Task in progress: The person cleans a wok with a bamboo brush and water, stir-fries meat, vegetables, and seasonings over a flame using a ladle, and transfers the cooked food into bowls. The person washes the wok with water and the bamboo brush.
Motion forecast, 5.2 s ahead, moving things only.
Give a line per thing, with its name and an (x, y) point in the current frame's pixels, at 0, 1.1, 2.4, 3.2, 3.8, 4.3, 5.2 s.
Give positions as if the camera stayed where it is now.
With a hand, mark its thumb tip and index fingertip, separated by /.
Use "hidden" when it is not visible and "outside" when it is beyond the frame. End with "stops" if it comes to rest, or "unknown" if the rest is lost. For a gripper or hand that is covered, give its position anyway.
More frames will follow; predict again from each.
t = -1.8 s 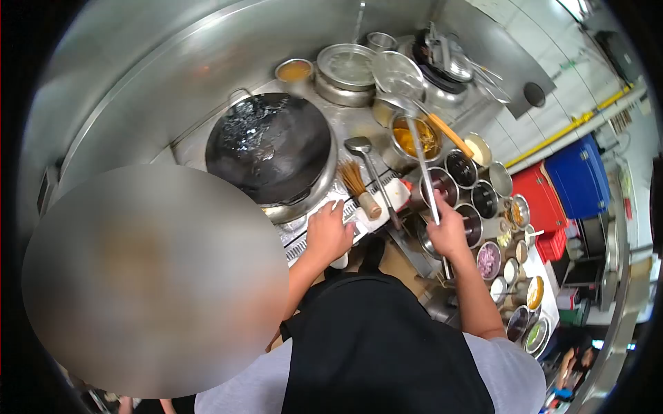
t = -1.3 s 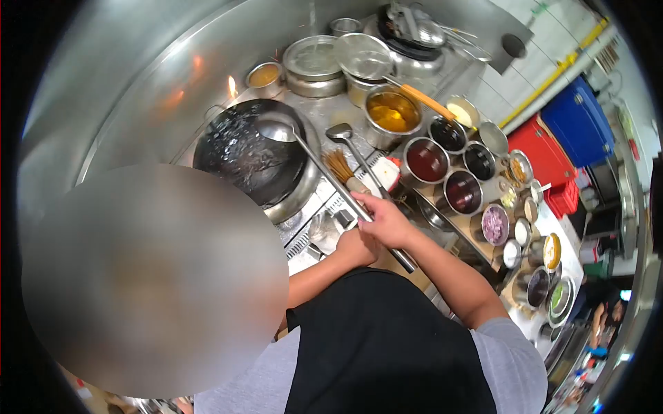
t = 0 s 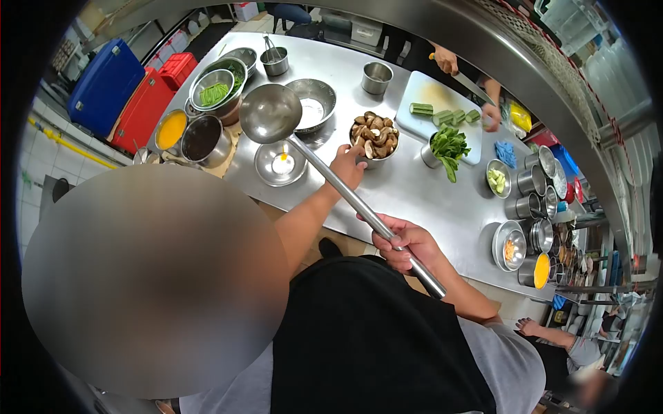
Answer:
long steel ladle: (323, 170) (163, 294) outside outside outside (134, 397) (228, 218)
small steel container: (374, 140) (170, 348) outside outside outside outside (204, 182)
cut brown mushrooms: (374, 135) (211, 295) outside outside stops
left hand: (363, 165)/(361, 151) (224, 326)/(213, 324) outside outside outside outside (236, 192)/(228, 196)
right hand: (397, 241)/(364, 217) (229, 294)/(211, 287) (166, 391)/(157, 403) (154, 396)/(147, 411) (156, 394)/(151, 411) (163, 384)/(148, 377) (322, 264)/(285, 241)

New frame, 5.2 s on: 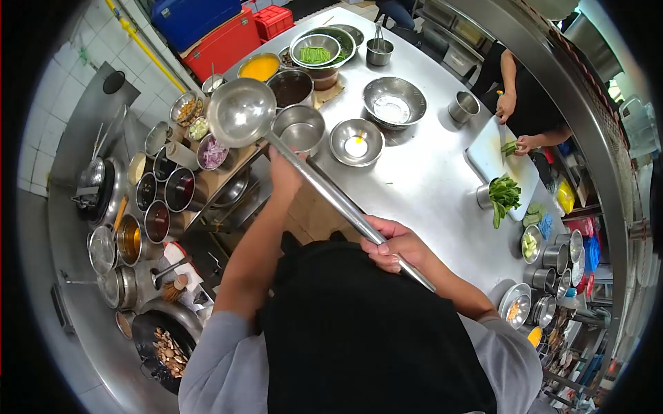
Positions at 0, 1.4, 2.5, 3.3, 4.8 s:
long steel ladle: (309, 174) (180, 125) (142, 353) (140, 352) (105, 258)
small steel container: (297, 130) (264, 117) hidden hidden hidden
plastic squeeze bottle: (182, 156) (80, 179) (173, 406) (176, 412) (122, 303)
left hand: (306, 153)/(296, 153) (89, 170)/(80, 174) (175, 399)/(174, 399) (179, 406)/(178, 407) (128, 302)/(128, 309)
right hand: (383, 251)/(351, 218) (223, 140)/(213, 136) (148, 334)/(149, 339) (153, 338)/(148, 339) (126, 235)/(122, 248)

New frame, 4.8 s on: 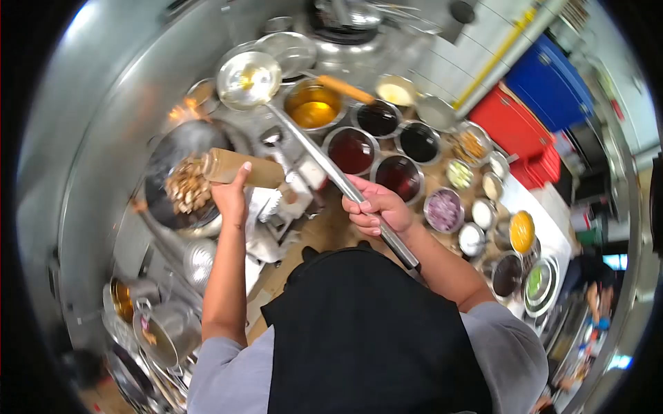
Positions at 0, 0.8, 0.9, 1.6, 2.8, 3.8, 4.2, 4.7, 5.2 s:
long steel ladle: (309, 147) (359, 157) (340, 159) (226, 221) (209, 189) (210, 198) (201, 192) (200, 191) (210, 193)
black wok: (190, 174) (190, 174) (190, 174) (194, 185) (202, 187) (206, 194) (204, 187) (203, 189) (192, 177)
plastic squeeze bottle: (245, 170) (438, 171) (437, 171) hidden hidden hidden hidden hidden hidden
cut brown mushrooms: (189, 185) (189, 185) (189, 185) (191, 197) (171, 167) (171, 171) (169, 169) (169, 174) (184, 180)
left hand: (247, 165)/(233, 159) (437, 182)/(433, 159) (428, 182)/(425, 159) (205, 221)/(206, 229) (242, 227)/(242, 232) (241, 237)/(244, 241) (238, 231)/(239, 237) (240, 237)/(242, 245) (219, 213)/(221, 218)
right hand: (368, 208)/(335, 178) (426, 231)/(389, 199) (411, 227)/(374, 199) (305, 231)/(264, 212) (261, 203)/(242, 193) (259, 208)/(239, 198) (245, 205)/(235, 196) (251, 204)/(230, 192) (259, 195)/(240, 188)

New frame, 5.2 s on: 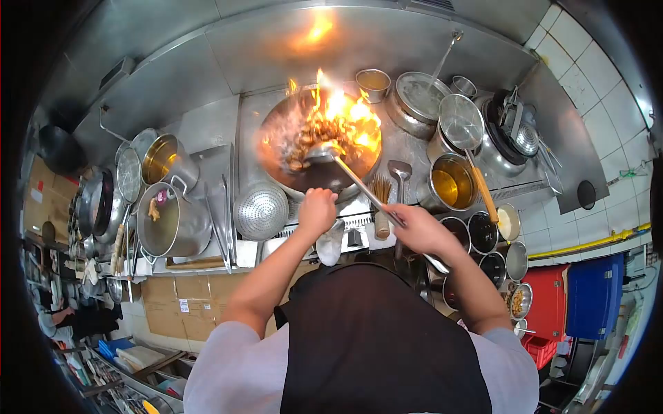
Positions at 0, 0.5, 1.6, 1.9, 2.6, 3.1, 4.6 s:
long steel ladle: (360, 186) (380, 210) (360, 188) (366, 184) (385, 200) (365, 167) (378, 186)
black wok: (319, 139) (318, 144) (321, 141) (324, 154) (322, 143) (319, 150) (319, 138)
cut brown mushrooms: (319, 138) (321, 142) (324, 144) (322, 119) (322, 143) (316, 110) (317, 130)
left hand: (336, 199)/(332, 203) (337, 202)/(331, 206) (340, 191)/(335, 195) (347, 226)/(340, 232) (337, 196)/(333, 201) (332, 219)/(329, 222) (334, 192)/(329, 196)
right hand: (400, 229)/(386, 208) (436, 265)/(420, 241) (399, 232)/(387, 216) (404, 234)/(393, 215) (439, 249)/(421, 223) (404, 222)/(393, 194) (422, 241)/(411, 213)

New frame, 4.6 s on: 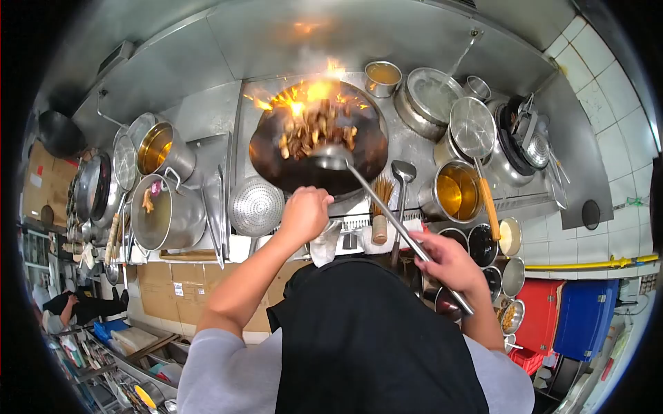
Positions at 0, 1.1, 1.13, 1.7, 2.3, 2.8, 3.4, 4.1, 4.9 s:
long steel ladle: (377, 201) (361, 172) (364, 173) (360, 181) (358, 193) (337, 147) (385, 182) (364, 190) (469, 235)
white cloth: (324, 244) (324, 244) (324, 244) (324, 244) (324, 244) (325, 229) (307, 191) (324, 208) (311, 216)
cut brown mushrooms: (317, 129) (319, 108) (318, 108) (324, 120) (320, 131) (319, 134) (328, 140) (327, 126) (318, 131)
left hand: (329, 201)/(324, 204) (327, 221)/(323, 223) (327, 223)/(323, 226) (330, 207)/(325, 210) (326, 241)/(300, 212) (324, 214)/(328, 211) (306, 170)/(314, 176) (325, 195)/(330, 196) (300, 201)/(314, 203)
right hand: (418, 264)/(409, 232) (391, 229)/(385, 199) (395, 232)/(389, 202) (386, 229)/(378, 201) (401, 256)/(394, 230) (354, 185)/(352, 165) (403, 254)/(406, 226) (389, 243)/(383, 214) (448, 289)/(466, 266)

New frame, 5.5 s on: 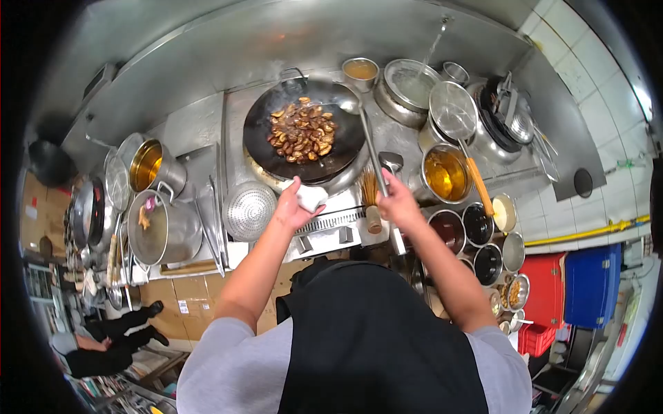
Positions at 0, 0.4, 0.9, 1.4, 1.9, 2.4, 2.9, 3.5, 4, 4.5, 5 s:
long steel ladle: (373, 155) (376, 212) (350, 169) (360, 199) (360, 206) (347, 183) (349, 189) (358, 211) (347, 173) (399, 124) (323, 221)
black wok: (305, 129) (308, 144) (308, 145) (308, 138) (304, 146) (305, 152) (306, 136) (304, 155) (304, 141) (303, 126) (296, 183)
white cloth: (311, 197) (319, 214) (322, 223) (315, 198) (312, 216) (312, 232) (313, 199) (310, 209) (297, 212) (301, 225) (278, 255)
cut brown mushrooms: (301, 130) (303, 144) (301, 109) (312, 143) (301, 147) (304, 115) (305, 132) (302, 152) (296, 143) (291, 110) (297, 192)
left hand: (297, 177)/(312, 180) (315, 200)/(323, 200) (321, 215)/(322, 211) (313, 183)/(318, 186) (310, 203)/(314, 204) (313, 221)/(319, 216) (308, 189)/(313, 189) (307, 193)/(313, 196) (296, 200)/(309, 199) (301, 216)/(301, 204) (276, 244)/(288, 244)
right hand: (381, 199)/(386, 172) (439, 272)/(423, 239) (383, 218)/(375, 187) (411, 248)/(396, 220) (410, 270)/(397, 238) (382, 244)/(375, 212) (387, 237)/(375, 209) (417, 273)/(401, 238) (382, 259)/(381, 227) (403, 219)/(413, 187) (358, 249)/(343, 245)

